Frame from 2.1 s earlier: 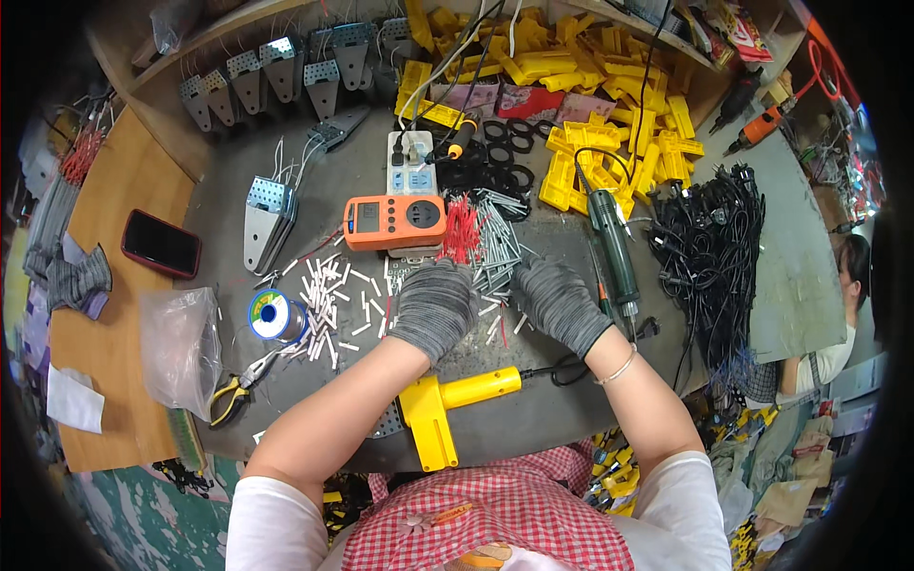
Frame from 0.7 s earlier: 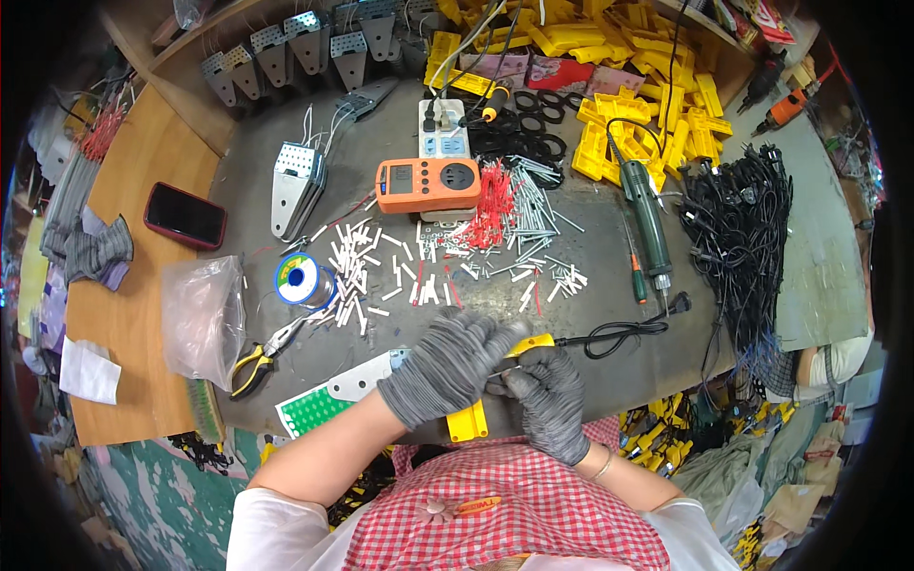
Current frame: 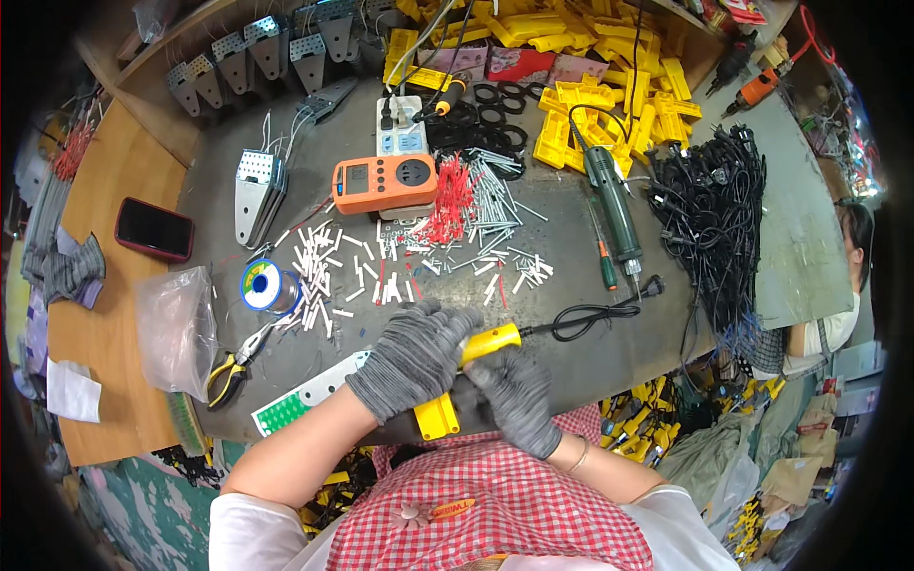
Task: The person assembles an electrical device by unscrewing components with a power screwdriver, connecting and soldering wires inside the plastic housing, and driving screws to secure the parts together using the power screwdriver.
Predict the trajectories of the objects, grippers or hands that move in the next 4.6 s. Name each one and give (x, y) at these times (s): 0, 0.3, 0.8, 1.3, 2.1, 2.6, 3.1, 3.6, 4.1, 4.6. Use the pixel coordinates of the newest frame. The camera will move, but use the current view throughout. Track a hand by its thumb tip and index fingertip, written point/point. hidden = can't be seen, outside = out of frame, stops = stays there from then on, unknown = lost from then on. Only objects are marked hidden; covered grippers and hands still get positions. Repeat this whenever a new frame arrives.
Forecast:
left hand: (458, 341)/(469, 321) (465, 361)/(462, 341) (432, 346)/(429, 331) (432, 350)/(431, 335) (441, 273)/(426, 271) (399, 369)/(393, 350) (428, 460)/(433, 438) (431, 461)/(425, 433) (411, 287)/(421, 269) (485, 338)/(481, 323)
right hand: (477, 368)/(478, 362) (465, 414)/(459, 380) (467, 387)/(463, 371) (451, 403)/(451, 378) (485, 280)/(490, 274) (453, 267)/(453, 262) (422, 352)/(413, 339) (456, 442)/(449, 432) (456, 448)/(452, 435) (462, 386)/(476, 364)

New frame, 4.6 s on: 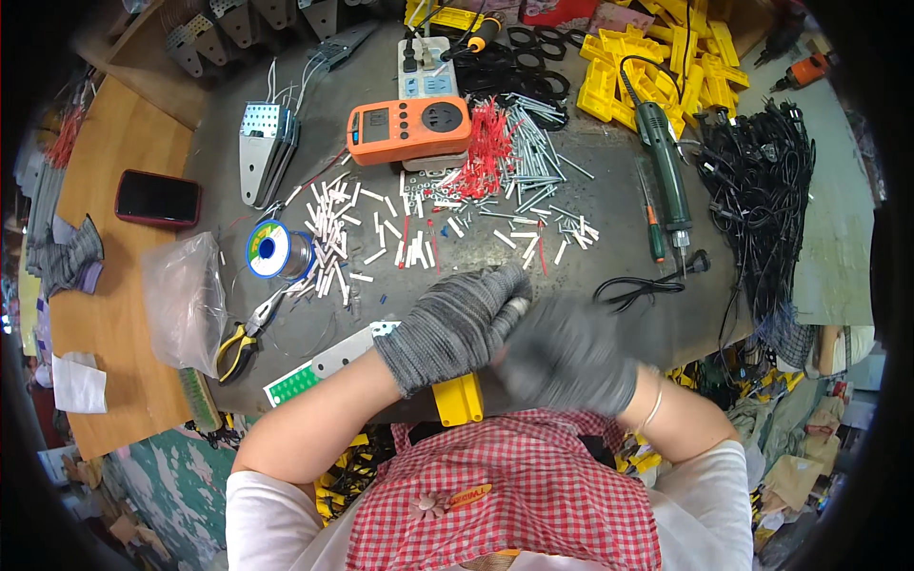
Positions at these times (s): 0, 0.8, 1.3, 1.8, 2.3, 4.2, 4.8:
yellow pipe welder with metal plate and black cord: (450, 347) (448, 345) (454, 341) (458, 334) (462, 337) (463, 331) (462, 346)
dark green power screwdriver: (665, 164) (665, 164) (665, 164) (665, 164) (676, 170) (640, 472) (582, 509)
long silver screw: hidden (502, 239) (531, 319) hidden hidden hidden hidden
left hand: (524, 309)/(520, 290) (508, 352)/(516, 304) (515, 333)/(514, 283) (538, 334)/(527, 282) (537, 332)/(525, 286) (524, 325)/(518, 285) (464, 350)/(440, 303)
right hand: (497, 365)/(515, 340) (514, 234)/(516, 224) (538, 329)/(535, 317) (567, 336)/(552, 319) (664, 186)/(679, 152) (558, 416)/(552, 400) (506, 461)/(500, 453)

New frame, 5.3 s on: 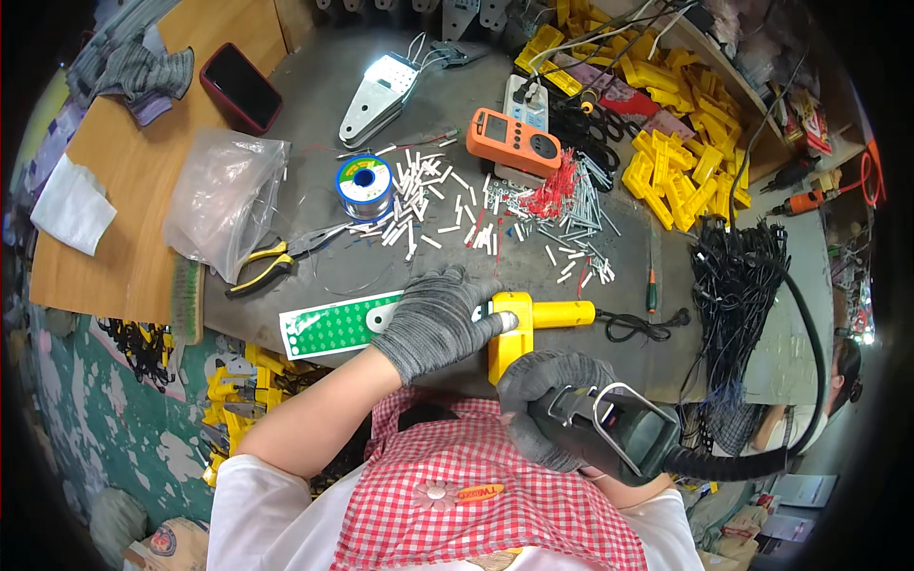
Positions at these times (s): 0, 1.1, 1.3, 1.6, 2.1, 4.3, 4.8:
dark green power screwdriver: (600, 431) (625, 303) (684, 242) (702, 278) (684, 296) (643, 293) (644, 293)
left hand: (512, 327)/(496, 287) (507, 344)/(501, 307) (506, 298)/(504, 256) (501, 241)/(504, 204) (472, 218)/(471, 200) (464, 333)/(466, 313) (463, 330)/(466, 312)
right hand: (513, 428)/(519, 404) (517, 336)/(519, 308) (609, 306)/(610, 245) (698, 295)/(686, 257) (697, 293)/(680, 274) (663, 287)/(653, 273) (665, 288)/(655, 274)

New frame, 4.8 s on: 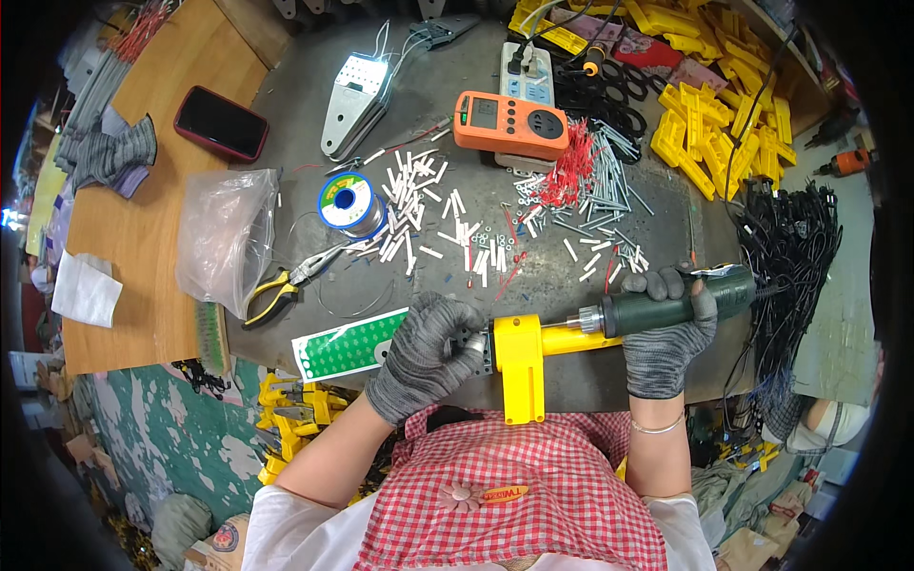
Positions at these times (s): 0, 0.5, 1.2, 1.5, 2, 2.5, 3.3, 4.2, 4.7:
yellow pipe welder with metal plate and black cord: (517, 345) (517, 344) (515, 341) (515, 341) (506, 340) (504, 342) (486, 338) (427, 325) (427, 323)
dark green power screwdriver: (671, 304) (672, 302) (689, 312) (678, 337) (669, 331) (669, 340) (674, 328) (736, 314) (736, 314)
left hand: (476, 341)/(474, 326) (477, 344)/(474, 324) (475, 286)/(473, 268) (470, 252)/(471, 228) (461, 371)/(464, 360) (467, 373)/(463, 363) (452, 367)/(450, 359) (379, 351)/(365, 293) (319, 364)/(297, 365)
right hand: (702, 286)/(690, 269) (701, 285)/(689, 268) (717, 296)/(701, 272) (705, 324)/(693, 300) (699, 316)/(684, 289) (696, 328)/(683, 304) (718, 302)/(686, 292) (534, 112)/(539, 107) (508, 143)/(526, 101)

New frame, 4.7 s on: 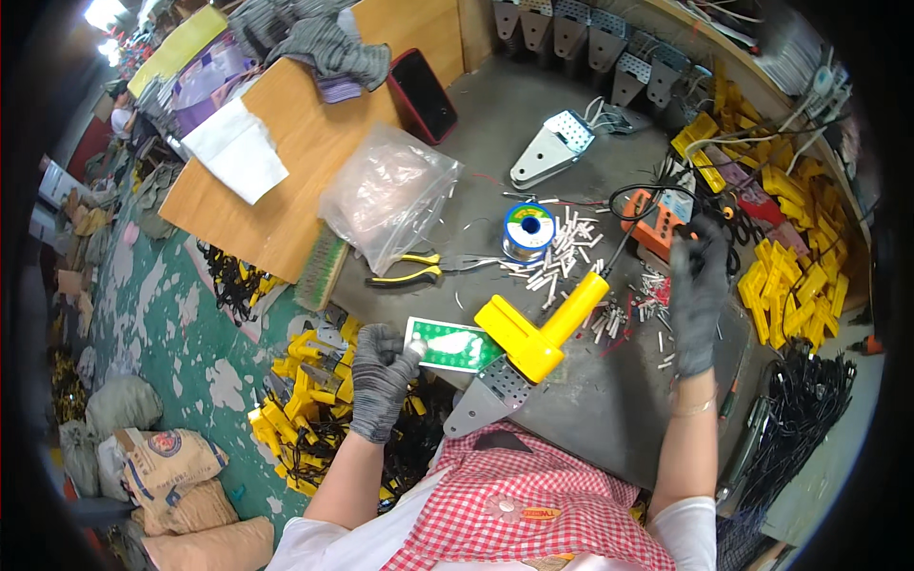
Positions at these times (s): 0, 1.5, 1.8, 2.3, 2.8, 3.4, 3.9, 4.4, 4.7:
yellow pipe welder with metal plate and black cord: (533, 353) (536, 354) (526, 353) (466, 362) (294, 425) hidden hidden hidden hidden
green sticker sheet: (453, 345) (453, 353) (473, 355) stops
left hand: (419, 344)/(393, 336) (410, 346)/(395, 323) (491, 351)/(486, 322) (526, 375)/(525, 307) (320, 435)/(321, 420) (444, 463)/(463, 451) (523, 479)/(547, 483) (513, 491)/(538, 489) (511, 488)/(533, 484)
right hand: (669, 245)/(689, 220) (550, 297)/(557, 292) (628, 272)/(638, 255) (687, 271)/(680, 259) (720, 489)/(719, 462) unknown

